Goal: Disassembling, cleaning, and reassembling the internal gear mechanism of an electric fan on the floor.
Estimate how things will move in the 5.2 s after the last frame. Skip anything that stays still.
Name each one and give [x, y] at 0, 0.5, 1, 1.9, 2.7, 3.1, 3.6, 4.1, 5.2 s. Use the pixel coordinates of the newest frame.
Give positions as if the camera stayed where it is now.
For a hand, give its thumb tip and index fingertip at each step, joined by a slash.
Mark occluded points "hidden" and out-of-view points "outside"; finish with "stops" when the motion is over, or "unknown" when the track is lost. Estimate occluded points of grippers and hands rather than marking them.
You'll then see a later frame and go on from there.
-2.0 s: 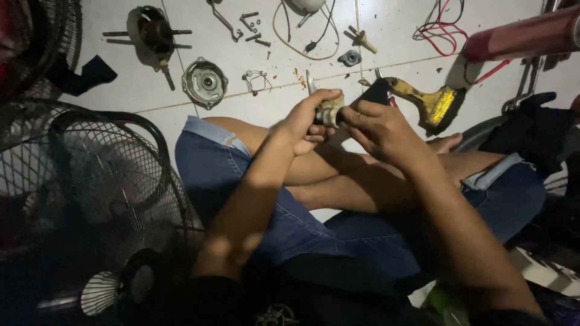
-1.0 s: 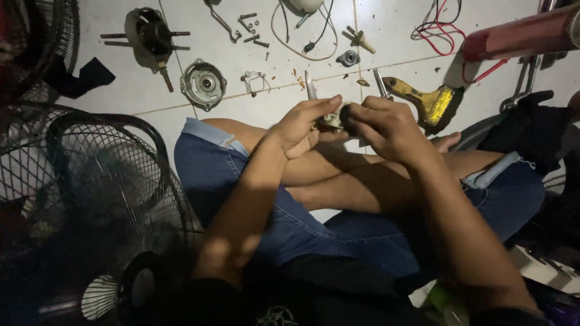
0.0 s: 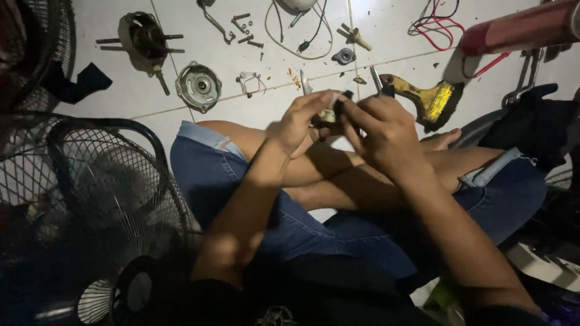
cream plastic gearbox housing: [327, 113] [327, 108] [325, 110] [325, 114] [332, 115] [311, 109] [312, 110] [313, 109] [329, 105]
black wiping cloth: [344, 109] [374, 103] [388, 127] [389, 101] [360, 147] [409, 122] [386, 122] [388, 117] [373, 91]
left hand: [332, 92]/[344, 98] [345, 106]/[343, 97] [327, 104]/[341, 91] [328, 111]/[344, 91] [350, 122]/[353, 98] [291, 97]/[324, 88] [292, 89]/[326, 94] [294, 92]/[326, 92] [318, 86]/[325, 101]
right hand: [345, 113]/[343, 102] [340, 119]/[338, 119] [417, 93]/[398, 87] [339, 116]/[335, 108] [357, 122]/[346, 115] [422, 94]/[410, 85] [399, 91]/[377, 104] [432, 86]/[383, 99] [375, 111]/[373, 95]

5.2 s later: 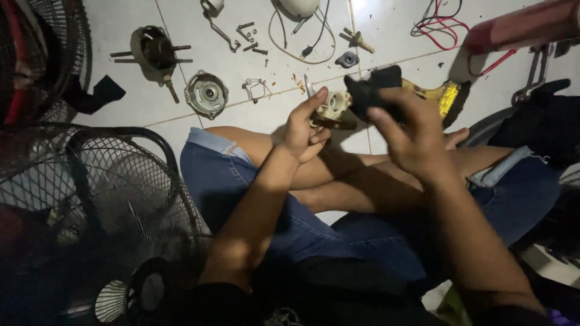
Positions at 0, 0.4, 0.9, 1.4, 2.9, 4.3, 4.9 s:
cream plastic gearbox housing: [332, 109] [331, 109] [329, 114] [332, 111] [319, 100] stops
black wiping cloth: [373, 93] [373, 91] [359, 128] [374, 95] [375, 119] [373, 129] [382, 124]
red-handled knife: [309, 87] [309, 87] [309, 87] [309, 87] [430, 77] [418, 92] [436, 83]
left hand: [320, 90]/[328, 105] [333, 91]/[339, 96] [331, 98]/[334, 99] [323, 85]/[336, 101] [332, 114]/[332, 81] [334, 120]/[333, 85] [328, 116]/[330, 81]
right hand: [376, 113]/[374, 97] [347, 134]/[337, 103] [366, 124]/[351, 113] [370, 107]/[368, 97] [403, 83]/[447, 61] [388, 76]/[432, 75] [408, 74]/[462, 66]

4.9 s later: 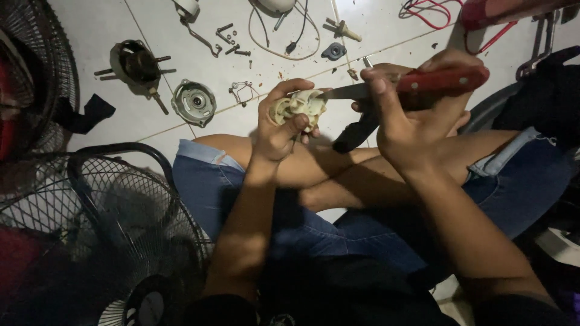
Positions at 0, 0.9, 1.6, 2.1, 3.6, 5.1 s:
black wiping cloth: [359, 129] [358, 129] [374, 108] [362, 126] [353, 118] [352, 113]
red-handled knife: [406, 84] [401, 85] [444, 55] [375, 57] [305, 121] [305, 121]
small brownish fragment: [353, 74] [353, 74] [353, 74] [353, 74] [346, 74] [362, 16]
left hand: [307, 121]/[308, 84] [301, 120]/[309, 86] [300, 116]/[306, 83] [297, 109]/[301, 80] [286, 109]/[293, 83] [289, 105]/[294, 75]
right hand: [382, 72]/[435, 61] [370, 77]/[414, 65] [416, 47]/[473, 11] [357, 63]/[379, 48] [351, 80]/[363, 76] [352, 106]/[348, 91]

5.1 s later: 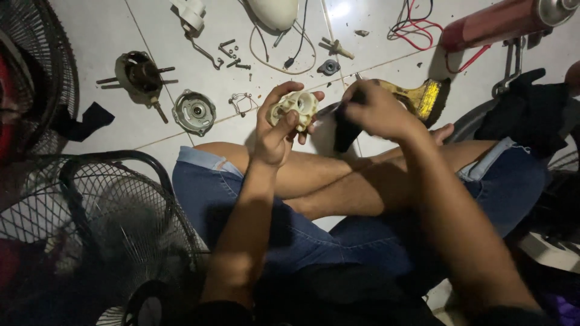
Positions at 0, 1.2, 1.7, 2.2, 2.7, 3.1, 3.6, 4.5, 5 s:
cream plastic gearbox housing: [294, 110] [299, 127] [306, 110] [315, 103] [333, 107] [331, 103] [326, 113] [353, 96] [359, 101]
black wiping cloth: [348, 123] [327, 125] [309, 111] [310, 110] [310, 108] [317, 116] [311, 127] [334, 102] [341, 110]
left hand: [293, 111]/[297, 85] [310, 128]/[320, 95] [292, 99]/[308, 88] [298, 96]/[314, 80] [309, 101]/[322, 91] [313, 114]/[321, 85] [311, 104]/[312, 91] [349, 117]/[330, 76] [352, 117]/[347, 88]
right hand: [348, 116]/[344, 103] [323, 137]/[327, 128] [325, 120]/[312, 115] [324, 116]/[325, 104] [310, 133]/[324, 73] [327, 123]/[332, 69] [315, 136]/[331, 70] [370, 89]/[353, 89] [359, 80]/[358, 90]

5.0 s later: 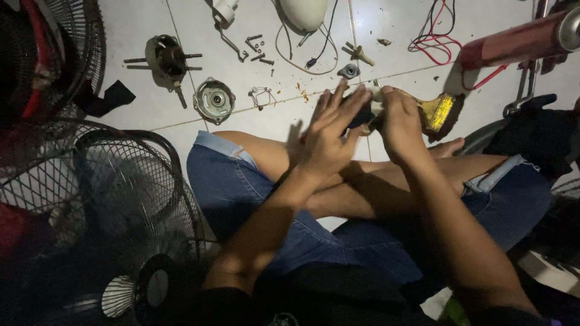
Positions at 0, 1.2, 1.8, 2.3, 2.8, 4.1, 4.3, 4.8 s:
cream plastic gearbox housing: [376, 107] [367, 126] [376, 112] [385, 151] [408, 219] [427, 263] [431, 269] [417, 258]
black wiping cloth: [360, 112] [339, 117] [355, 138] [363, 191] [375, 228] [381, 277] [399, 318] [383, 298]
left hand: [369, 121]/[370, 91] [334, 105]/[343, 102] [360, 131]/[360, 118] [371, 175]/[372, 167] [366, 218]/[371, 206] [379, 269]/[381, 258] [391, 301]/[405, 300] [397, 300]/[395, 283]
right hand: [380, 86]/[374, 96] [372, 96]/[367, 108] [395, 101]/[371, 109] [412, 139]/[386, 155] [435, 206]/[390, 207] [469, 259]/[424, 254] [470, 255]/[423, 263] [446, 255]/[414, 244]

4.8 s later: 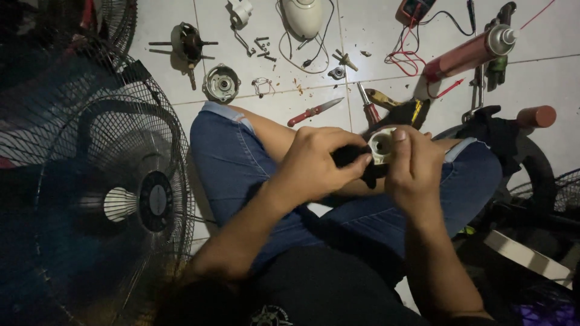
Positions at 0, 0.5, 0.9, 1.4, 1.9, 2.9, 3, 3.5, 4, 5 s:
cream plastic gearbox housing: [382, 146] [407, 165] [415, 169] [413, 168] [416, 162] [421, 146] [413, 150] [401, 147] [372, 149] [382, 172]
black wiping cloth: [355, 161] [371, 162] [379, 161] [383, 160] [388, 170] [400, 162] [397, 168] [343, 144] [346, 153] [375, 159]
left hand: [366, 159]/[364, 147] [372, 176]/[367, 154] [374, 192]/[399, 178] [375, 180]/[393, 176] [379, 159]/[401, 157] [385, 161]/[399, 134] [394, 171]/[396, 144] [325, 142]/[356, 113] [358, 163]/[364, 119] [372, 163]/[390, 131]
right hand: [402, 130]/[381, 139] [432, 155]/[398, 144] [441, 169]/[407, 152] [437, 171]/[409, 150] [447, 161]/[413, 147] [416, 150]/[411, 128] [419, 148]/[405, 134] [439, 137]/[413, 123] [391, 141]/[371, 117] [400, 136]/[365, 133]

